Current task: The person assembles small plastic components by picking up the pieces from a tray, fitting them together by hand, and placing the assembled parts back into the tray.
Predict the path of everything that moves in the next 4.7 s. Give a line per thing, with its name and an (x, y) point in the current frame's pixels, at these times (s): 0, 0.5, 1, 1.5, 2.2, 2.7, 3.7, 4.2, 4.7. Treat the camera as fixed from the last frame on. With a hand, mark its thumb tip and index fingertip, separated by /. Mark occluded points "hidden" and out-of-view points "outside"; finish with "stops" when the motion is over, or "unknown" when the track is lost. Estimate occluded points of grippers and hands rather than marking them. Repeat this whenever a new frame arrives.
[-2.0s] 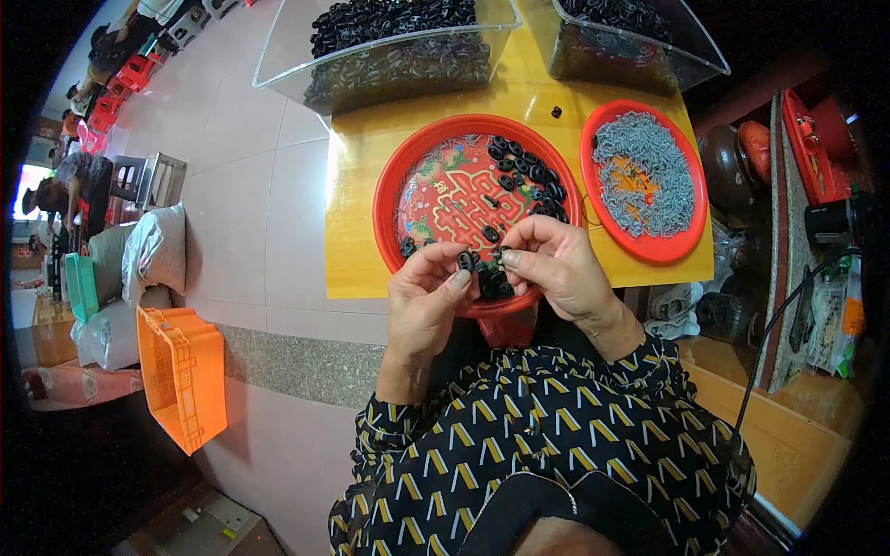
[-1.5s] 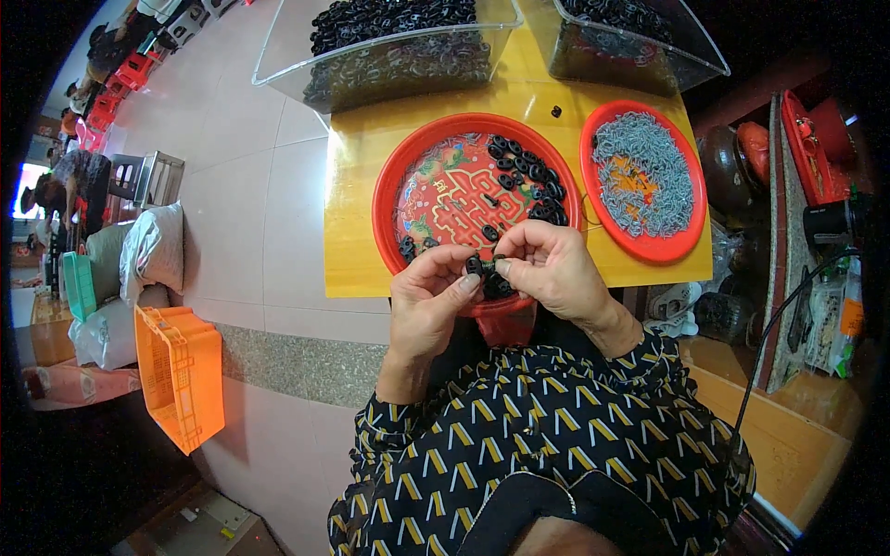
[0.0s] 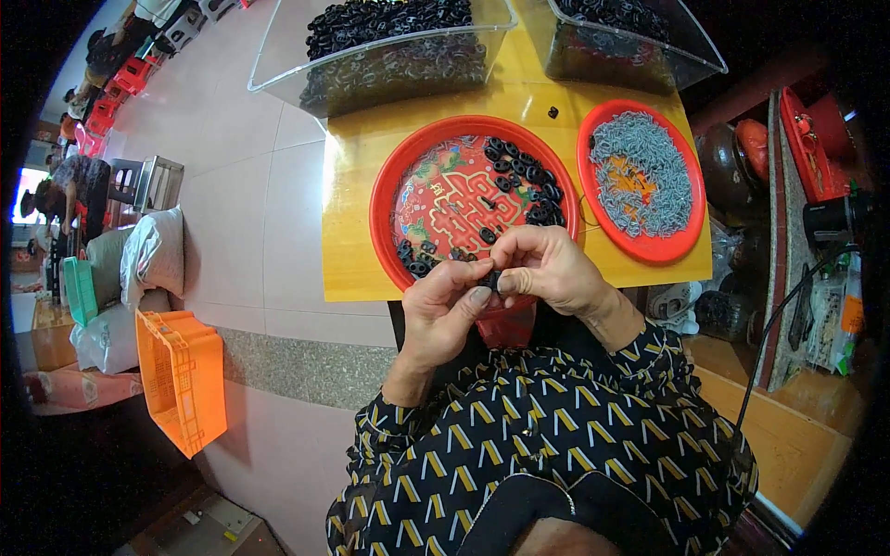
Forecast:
black oval plastic shell: (488, 281) (484, 276) (476, 269) (501, 249) hidden hidden hidden hidden hidden
small black plastic insert: hidden hidden hidden hidden hidden hidden (504, 244) (487, 255) (494, 256)
left hand: (485, 293)/(488, 266) (487, 286)/(486, 261) (472, 283)/(470, 251) (466, 283)/(450, 239) (435, 261)/(431, 250) (428, 205)/(430, 195) (448, 239)/(452, 234) (474, 250)/(476, 241) (471, 254)/(475, 247)
right hand: (501, 282)/(499, 269) (493, 277)/(489, 267) (500, 265)/(494, 261) (514, 241)/(513, 247) (505, 255)/(508, 249) (500, 253)/(499, 246) (506, 246)/(505, 244) (500, 253)/(492, 245) (497, 265)/(496, 258)

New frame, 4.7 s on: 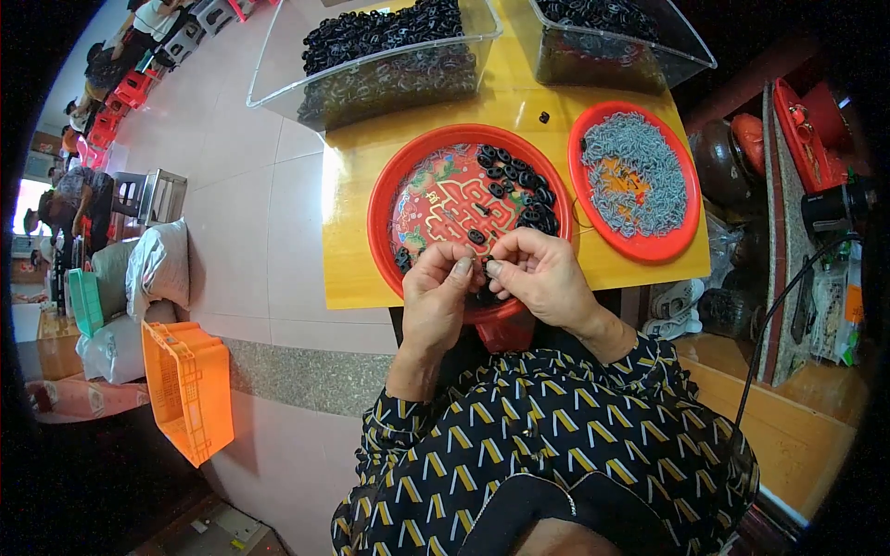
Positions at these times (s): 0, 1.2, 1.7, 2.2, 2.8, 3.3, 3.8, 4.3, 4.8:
small black plastic insert: (488, 260) (488, 254) (488, 264) (528, 247) (515, 255) (495, 258) stops
small metal wire spring: (474, 260) (477, 258) hidden hidden (512, 260) (490, 262) stops
left hand: (466, 259)/(470, 252) (466, 255)/(469, 241) (480, 267)/(476, 252) (479, 306)/(479, 290) (471, 281)/(466, 271) (472, 283)/(470, 260) (477, 284)/(471, 267) (473, 284)/(471, 261) (466, 286)/(462, 260)
right hand: (491, 269)/(490, 262) (493, 257)/(492, 255) (490, 269)/(491, 267) (529, 250)/(528, 244) (520, 258)/(517, 252) (501, 262)/(495, 255) stops

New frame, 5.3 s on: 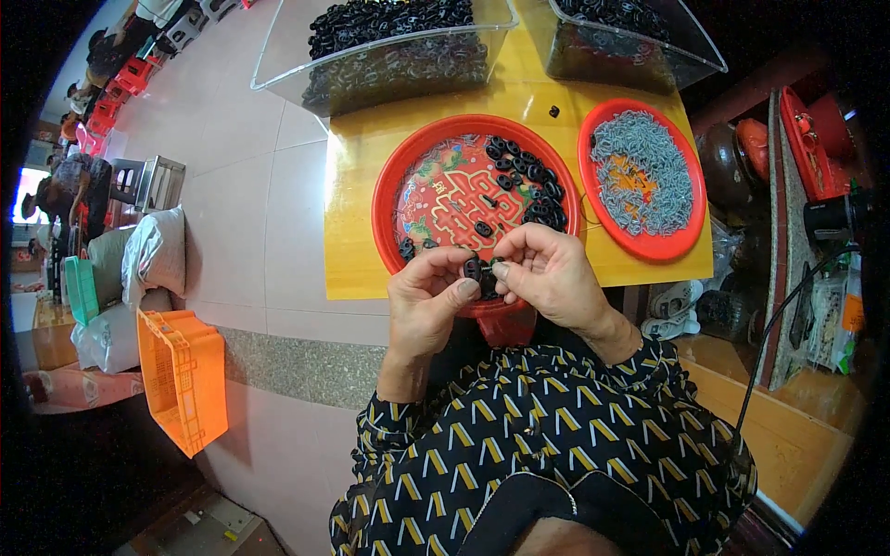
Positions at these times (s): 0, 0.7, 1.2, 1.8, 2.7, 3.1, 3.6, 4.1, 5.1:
black oval plastic shell: (473, 268) (482, 273) (485, 278) (493, 288) (485, 279) (493, 289) (488, 279) (492, 274) hidden
left hand: (476, 283)/(467, 253) (484, 286)/(478, 256) (485, 290)/(481, 262) (493, 299)/(489, 277) (486, 296)/(477, 264) (491, 301)/(487, 272) (490, 294)/(486, 265) (488, 291)/(484, 255) (422, 257)/(424, 245)
right hand: (496, 268)/(497, 256) (495, 276)/(494, 262) (497, 280)/(496, 269) (502, 296)/(507, 282) (510, 275)/(503, 275) (505, 282)/(506, 286) (502, 271)/(499, 276) (498, 277)/(501, 274) (481, 239)/(479, 231)

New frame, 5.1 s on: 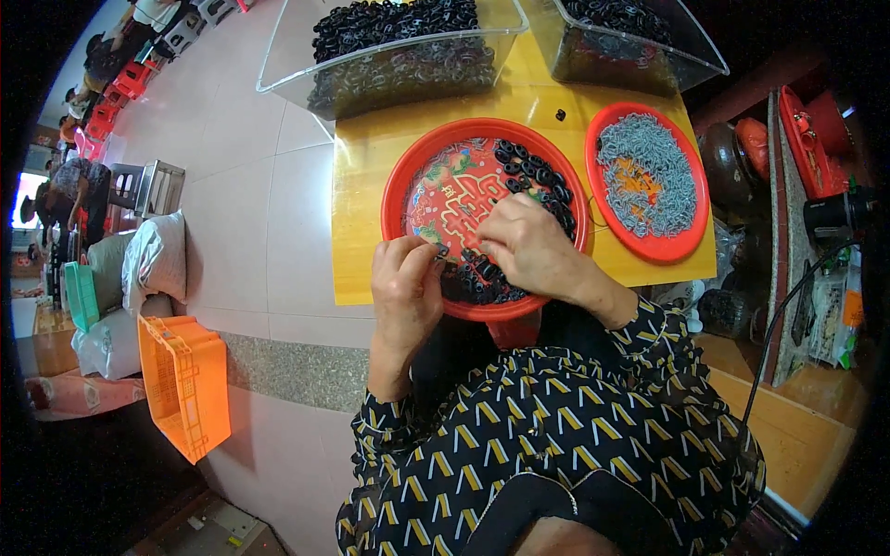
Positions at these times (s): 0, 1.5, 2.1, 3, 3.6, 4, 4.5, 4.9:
small black plastic insert: hidden hidden (502, 269) (504, 268) (503, 270) (504, 260) (512, 262) (558, 241)
small metal wire spring: hidden hidden hidden (493, 266) (496, 264) (498, 263) (519, 259) (535, 255)
left hand: (433, 261)/(435, 250) (457, 234)/(446, 212) (491, 266)/(485, 259) (482, 268)/(476, 251) (493, 275)/(485, 259) (497, 269)/(491, 251) (505, 266)/(506, 260) (419, 263)/(414, 252)
right hand: (492, 243)/(489, 235) (523, 262)/(514, 256) (514, 271)/(503, 264) (509, 274)/(510, 260) (509, 274)/(511, 269) (511, 265)/(510, 256) (517, 266)/(518, 257) (562, 244)/(560, 236)

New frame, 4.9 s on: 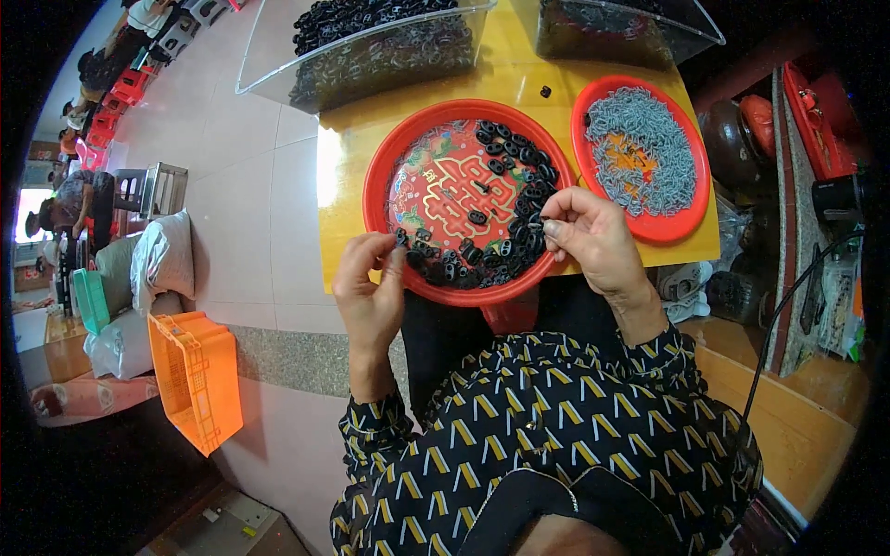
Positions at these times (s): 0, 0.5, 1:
small metal wire spring: (518, 238) (539, 233) (534, 233)
left hand: (400, 249)/(394, 239) (456, 257)/(469, 240) (451, 251)/(451, 238)

